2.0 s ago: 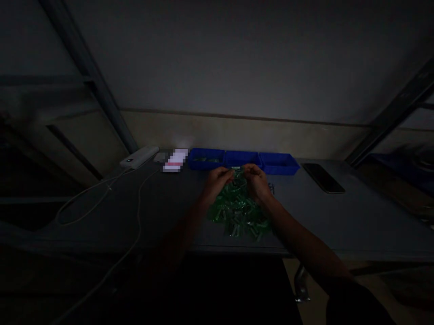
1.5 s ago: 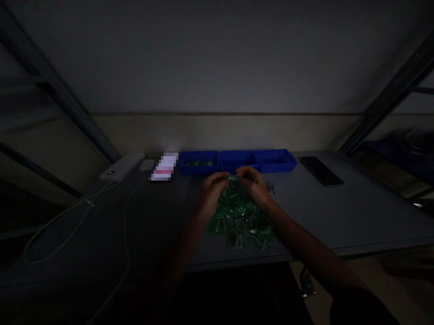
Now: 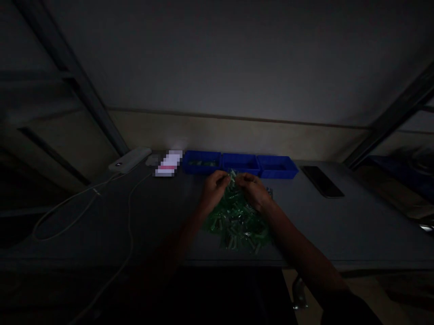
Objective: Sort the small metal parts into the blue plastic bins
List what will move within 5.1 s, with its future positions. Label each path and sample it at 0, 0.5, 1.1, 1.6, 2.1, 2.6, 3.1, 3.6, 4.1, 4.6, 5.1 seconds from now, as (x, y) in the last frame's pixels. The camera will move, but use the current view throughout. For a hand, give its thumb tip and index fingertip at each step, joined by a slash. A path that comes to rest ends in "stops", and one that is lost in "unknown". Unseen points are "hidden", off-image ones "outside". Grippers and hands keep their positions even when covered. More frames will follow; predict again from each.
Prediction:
small clear bag of metal parts: (233, 179) (232, 178) (233, 175) (228, 173) (195, 157) hidden hidden hidden hidden hidden hidden
small green bag of metal parts: hidden hidden hidden hidden hidden hidden (225, 183) (224, 178) (228, 180) (235, 184) (229, 183)
left hand: (231, 178)/(230, 178) (236, 179)/(234, 180) (231, 172)/(231, 174) (225, 172)/(225, 176) (194, 158)/(193, 158) (220, 180)/(222, 175) (220, 177)/(217, 179) (222, 181)/(226, 171) (230, 185)/(232, 176) (232, 182)/(224, 188) (225, 174)/(222, 183)
right hand: (235, 181)/(237, 179) (236, 180)/(239, 179) (238, 173)/(238, 179) (237, 172)/(238, 176) (243, 171)/(240, 176) (244, 175)/(240, 178) (237, 179)/(235, 181) (232, 178)/(237, 187) (238, 177)/(240, 184) (241, 176)/(241, 178) (233, 179)/(239, 189)

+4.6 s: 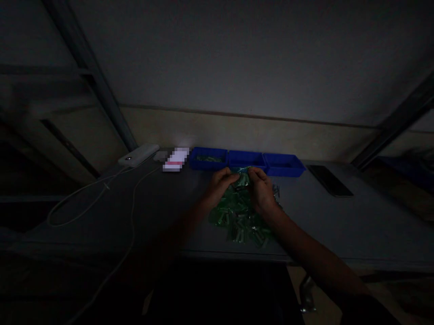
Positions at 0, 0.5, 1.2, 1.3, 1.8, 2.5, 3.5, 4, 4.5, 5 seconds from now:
small green bag of metal parts: (243, 177) (237, 176) (240, 176) (240, 175) (236, 176) (232, 175) (208, 158) stops
left hand: (240, 175)/(232, 181) (232, 168)/(230, 177) (238, 170)/(238, 178) (237, 171)/(238, 179) (236, 176)/(234, 164) (229, 171)/(229, 165) (229, 188)/(225, 182) (226, 166)/(224, 171) (230, 170)/(229, 174) (233, 172)/(229, 173)
right hand: (249, 170)/(249, 172) (241, 172)/(246, 183) (245, 168)/(249, 182) (245, 170)/(248, 181) (244, 174)/(242, 170) (243, 179)/(234, 181) (241, 178)/(237, 180) (237, 180)/(237, 170) (239, 182)/(239, 174) (240, 185)/(239, 172)

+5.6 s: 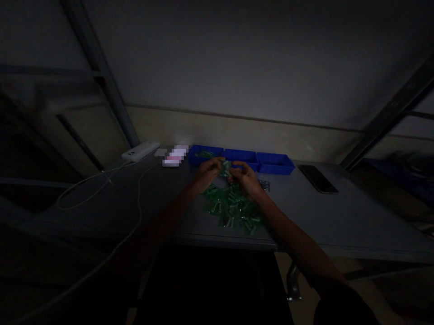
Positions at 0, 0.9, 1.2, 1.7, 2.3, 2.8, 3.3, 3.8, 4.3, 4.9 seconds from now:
small clear bag of metal parts: (227, 169) (227, 165) (230, 167) (228, 166) (227, 162) (236, 153) hidden hidden hidden hidden
small green bag of metal parts: hidden hidden hidden hidden hidden hidden hidden (228, 182) (224, 170) (227, 170)
left hand: (223, 169)/(219, 169) (225, 168)/(224, 167) (222, 172)/(226, 168) (218, 169)/(217, 168) (226, 169)/(222, 166) (221, 181)/(225, 181) (225, 185)/(225, 185) (225, 179)/(224, 180) (222, 166)/(217, 167) (223, 167)/(220, 171)
right hand: (229, 169)/(233, 164) (235, 171)/(231, 171) (234, 166)/(231, 172) (235, 169)/(230, 165) (233, 171)/(230, 167) (234, 153)/(237, 161) (236, 165)/(235, 162) (233, 171)/(230, 170) (229, 170)/(230, 166) (233, 170)/(235, 173)

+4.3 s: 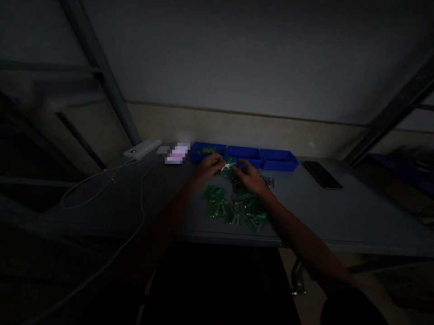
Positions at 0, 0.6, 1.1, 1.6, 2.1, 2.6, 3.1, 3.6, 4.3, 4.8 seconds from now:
left hand: (226, 164)/(221, 164) (227, 164)/(224, 168) (228, 169)/(229, 166) (229, 175)/(234, 169) (225, 178)/(230, 172) (227, 166)/(227, 166) (226, 167)/(225, 164) (225, 163)/(227, 162) (220, 158)/(226, 163) (223, 163)/(224, 155)
right hand: (233, 168)/(234, 164) (238, 168)/(239, 170) (238, 168)/(239, 169) (240, 167)/(239, 163) (238, 174)/(236, 168) (238, 173)/(236, 166) (244, 161)/(241, 165) (241, 163)/(242, 160) (243, 168)/(241, 166) (237, 167)/(236, 172)

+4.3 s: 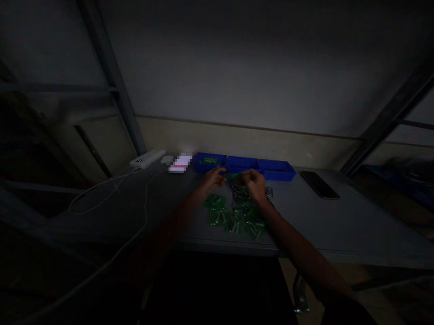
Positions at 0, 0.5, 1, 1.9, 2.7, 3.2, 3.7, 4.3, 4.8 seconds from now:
small green bag of metal parts: (233, 178) (230, 172) (234, 175) (212, 158) stops
small green bag of metal parts: hidden hidden hidden (216, 200) (216, 199) (231, 179) (229, 174) (235, 177) (232, 174)
left hand: (222, 168)/(226, 172) (223, 172)/(225, 165) (224, 176)/(227, 177) (208, 155)/(207, 161) (218, 175)/(222, 174) (216, 177)/(221, 176) (225, 168)/(229, 173) (229, 184)/(234, 179) (231, 173)/(231, 172)
right hand: (243, 177)/(240, 175) (237, 176)/(236, 180) (239, 171)/(239, 180) (235, 179)/(229, 176) (213, 208)/(213, 195) (234, 178)/(235, 172) (236, 183)/(232, 183) (237, 176)/(234, 178) (240, 183)/(233, 177)

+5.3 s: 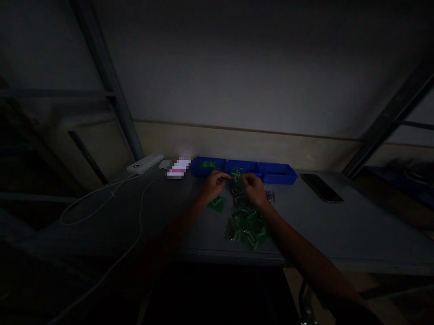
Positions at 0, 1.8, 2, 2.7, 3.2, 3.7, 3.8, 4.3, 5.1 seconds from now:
small green bag of metal parts: (236, 175) (217, 163) (210, 165) stops
small green bag of metal parts: (217, 204) (217, 204) (217, 204) (227, 201) stops
small clear bag of metal parts: hidden hidden hidden hidden (230, 183) (238, 178) (240, 180) (235, 181) (238, 180)
left hand: (227, 181)/(231, 179) (211, 160)/(210, 163) (210, 162)/(205, 159) (239, 188)/(238, 185) (224, 178)/(227, 177) (231, 179)/(231, 179) (232, 180)/(232, 182) (231, 176)/(231, 179) (225, 183)/(233, 182)
right hand: (240, 176)/(240, 182) (249, 175)/(248, 172) (258, 172)/(259, 174) (243, 179)/(246, 176) (243, 186)/(242, 180) (243, 176)/(243, 178) (246, 175)/(245, 176) (240, 181)/(238, 183) (242, 174)/(244, 179)

